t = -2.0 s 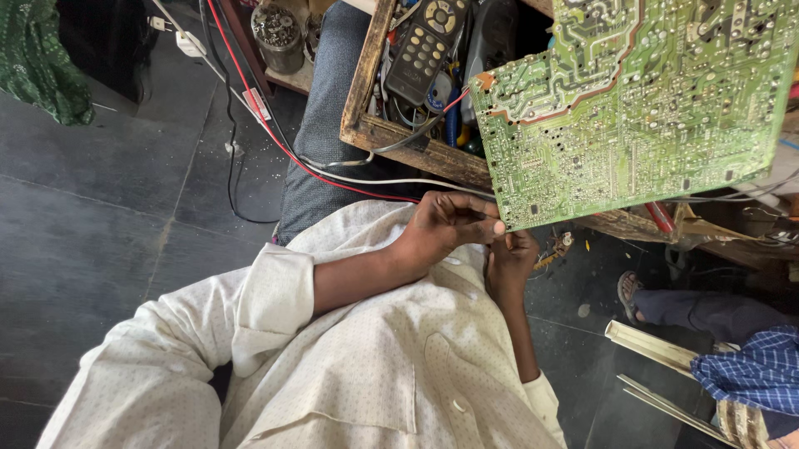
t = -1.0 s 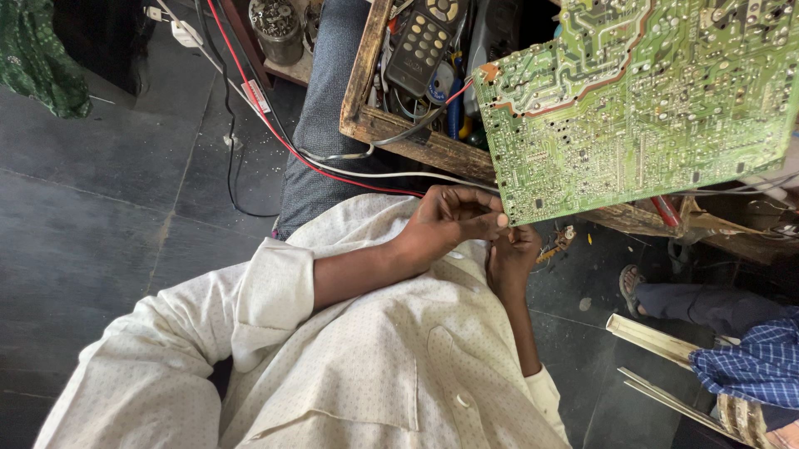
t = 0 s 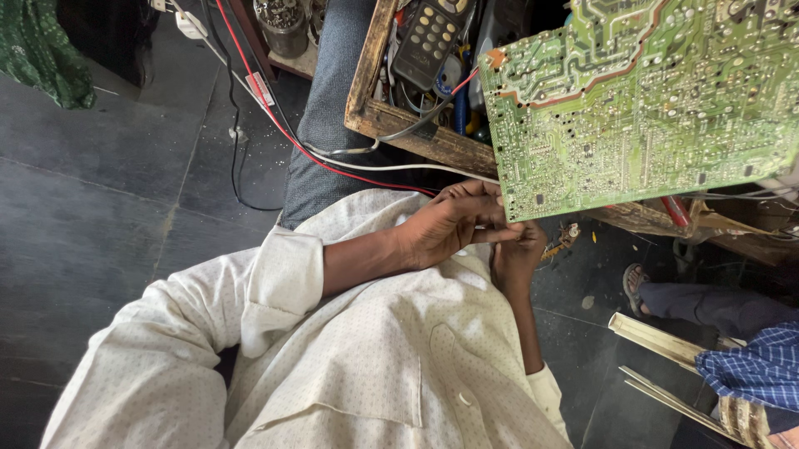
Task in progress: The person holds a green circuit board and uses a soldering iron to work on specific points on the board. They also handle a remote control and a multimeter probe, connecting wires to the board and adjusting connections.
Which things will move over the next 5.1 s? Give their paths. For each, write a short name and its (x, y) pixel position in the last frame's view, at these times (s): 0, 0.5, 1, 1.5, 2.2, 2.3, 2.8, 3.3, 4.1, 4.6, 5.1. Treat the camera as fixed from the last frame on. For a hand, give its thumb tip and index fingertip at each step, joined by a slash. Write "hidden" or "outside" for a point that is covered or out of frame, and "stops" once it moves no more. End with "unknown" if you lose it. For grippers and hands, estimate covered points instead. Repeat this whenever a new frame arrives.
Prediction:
green circuit board: (647, 87) (640, 85) (637, 85) (635, 83) (645, 77) (644, 76) (651, 76) (742, 59) (784, 58) (793, 55) outside
left hand: (497, 205)/(514, 198) (498, 204)/(513, 200) (497, 202)/(513, 198) (488, 200)/(506, 196) (480, 196)/(482, 208) (476, 200)/(488, 199) (480, 207)/(499, 192) (599, 220)/(622, 193) (668, 252)/(676, 251) (670, 259)/(657, 263) (664, 255)/(647, 265)
right hand: (499, 220)/(496, 220) (503, 216)/(498, 216) (498, 218)/(495, 214) (495, 220)/(494, 222) (499, 220)/(534, 220) (504, 219)/(533, 222) (506, 227)/(536, 228) (665, 247)/(688, 252) (711, 258)/(719, 265) (691, 259)/(717, 267) (683, 266)/(714, 271)

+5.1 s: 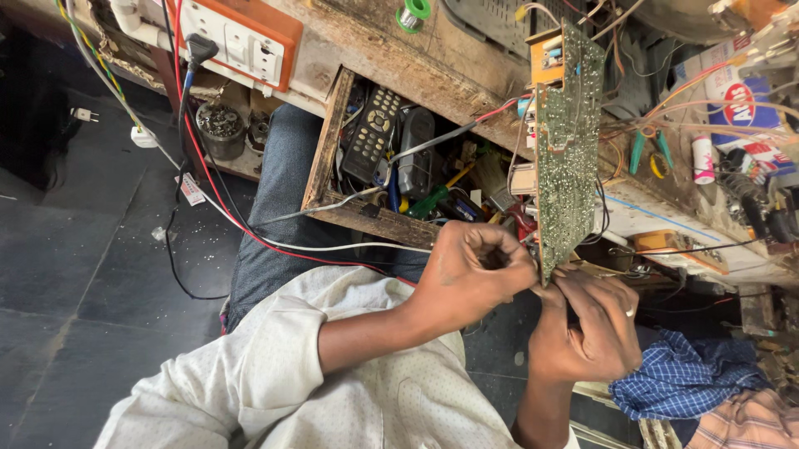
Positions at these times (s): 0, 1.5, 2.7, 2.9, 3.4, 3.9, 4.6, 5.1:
green circuit board: (568, 145) (565, 147) (560, 154) (563, 158) (564, 160) (594, 142) (587, 173) (582, 166)
black power plug with cord: (201, 49) (201, 49) (201, 49) (201, 49) (201, 49) (208, 57) (217, 66) (209, 83)
left hand: (528, 267)/(521, 276) (529, 254)/(533, 262) (519, 278)/(519, 280) (515, 280)/(511, 284) (522, 279)/(532, 275) (290, 72)/(271, 52) (211, 72)/(203, 114) (194, 83)/(209, 83)
right hand: (546, 275)/(561, 274) (545, 271)/(562, 272) (536, 279)/(550, 279) (532, 284)/(548, 280) (541, 281)/(562, 283) (556, 293)/(572, 296) (561, 291)/(586, 292) (556, 284)/(584, 285)

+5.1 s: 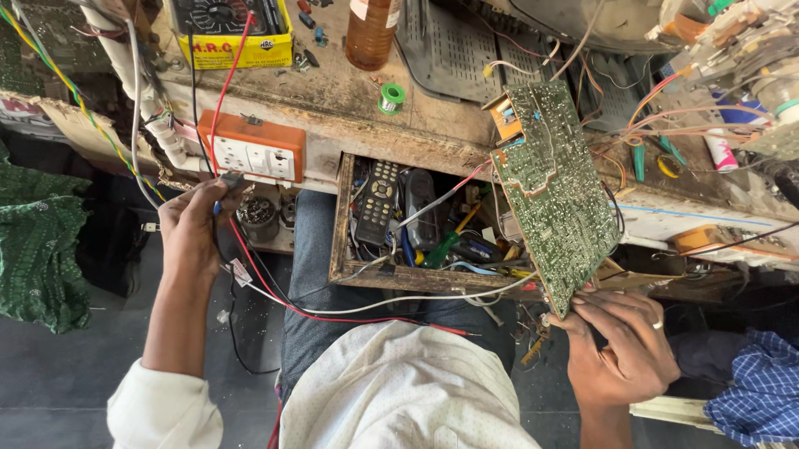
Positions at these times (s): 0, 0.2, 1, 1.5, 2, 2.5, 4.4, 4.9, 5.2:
green circuit board: (556, 191) (558, 193) (564, 182) (568, 180) (564, 182) (564, 179) hidden hidden hidden
black power plug with cord: (232, 182) (234, 177) (390, 238) (373, 225) (375, 223) (374, 221) (255, 181) (240, 168) (239, 161)
left hand: (221, 184)/(232, 181) (222, 185)/(237, 190) (385, 248)/(378, 254) (374, 236)/(364, 248) (376, 235)/(362, 246) (375, 232)/(359, 244) (251, 181)/(273, 204) (232, 166)/(246, 191) (231, 163)/(246, 186)
right hand: (557, 303)/(582, 300) (558, 301)/(582, 298) (588, 291)/(609, 288) (608, 287)/(624, 291) stops

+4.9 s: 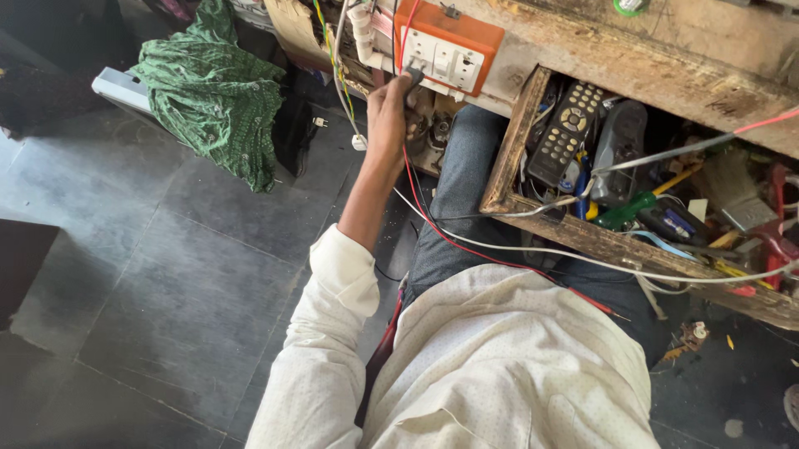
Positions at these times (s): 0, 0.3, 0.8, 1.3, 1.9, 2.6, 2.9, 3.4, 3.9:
black power plug with cord: (413, 75) (413, 68) (392, 66) (389, 66) (391, 62) (391, 63) (392, 62) (389, 63) (387, 69)
left hand: (404, 73)/(410, 102) (404, 70)/(411, 97) (387, 64)/(390, 91) (385, 62)/(387, 90) (387, 57)/(390, 89) (386, 57)/(397, 78) (386, 51)/(400, 79) (382, 51)/(368, 96) (467, 160)/(467, 154)

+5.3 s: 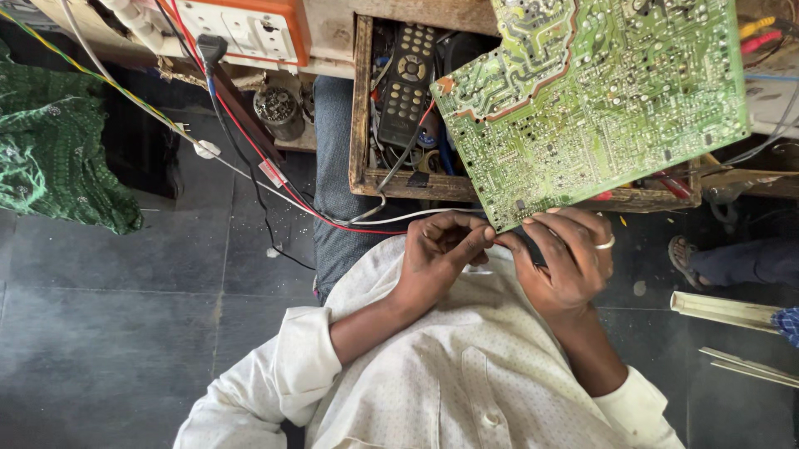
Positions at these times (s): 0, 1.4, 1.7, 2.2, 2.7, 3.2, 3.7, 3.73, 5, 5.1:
left hand: (487, 232)/(491, 233) (486, 226)/(489, 230) (484, 229)/(488, 226) (483, 229)/(487, 224) (478, 227)/(482, 220) (456, 238)/(447, 238) (468, 339)/(494, 338) (466, 340)/(492, 338) (514, 354)/(533, 332) (517, 368)/(537, 345)
right hand: (501, 229)/(528, 224) (509, 243)/(514, 237) (504, 237)/(509, 231) (502, 237)/(506, 230) (502, 236)/(507, 230) (505, 238)/(509, 230) (502, 238)/(508, 233) (502, 238)/(508, 232) (508, 245)/(515, 239) (504, 250)/(511, 239)

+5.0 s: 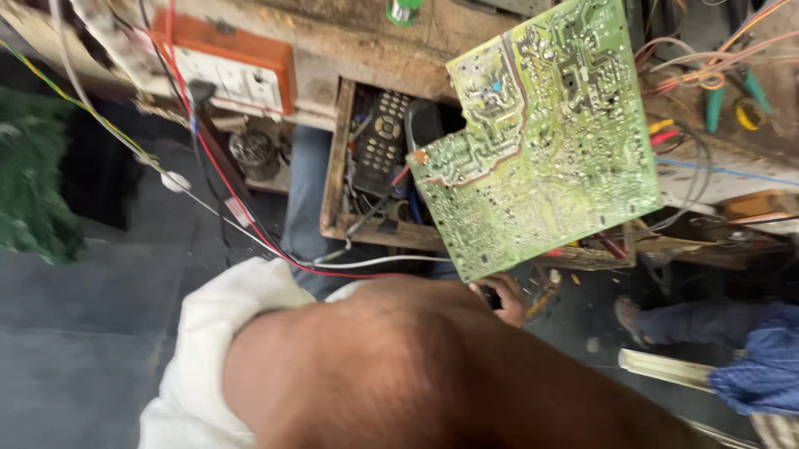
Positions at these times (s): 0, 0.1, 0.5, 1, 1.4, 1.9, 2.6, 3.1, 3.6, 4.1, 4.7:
left hand: (474, 364)/(490, 346) (477, 374)/(493, 356) (473, 396)/(491, 380) (497, 260)/(499, 200) (480, 278)/(472, 269) (469, 285)/(456, 283) (472, 291)/(458, 291) (473, 293)/(459, 292) (468, 292)/(460, 288) (467, 299)/(456, 299) (490, 354)/(475, 344)

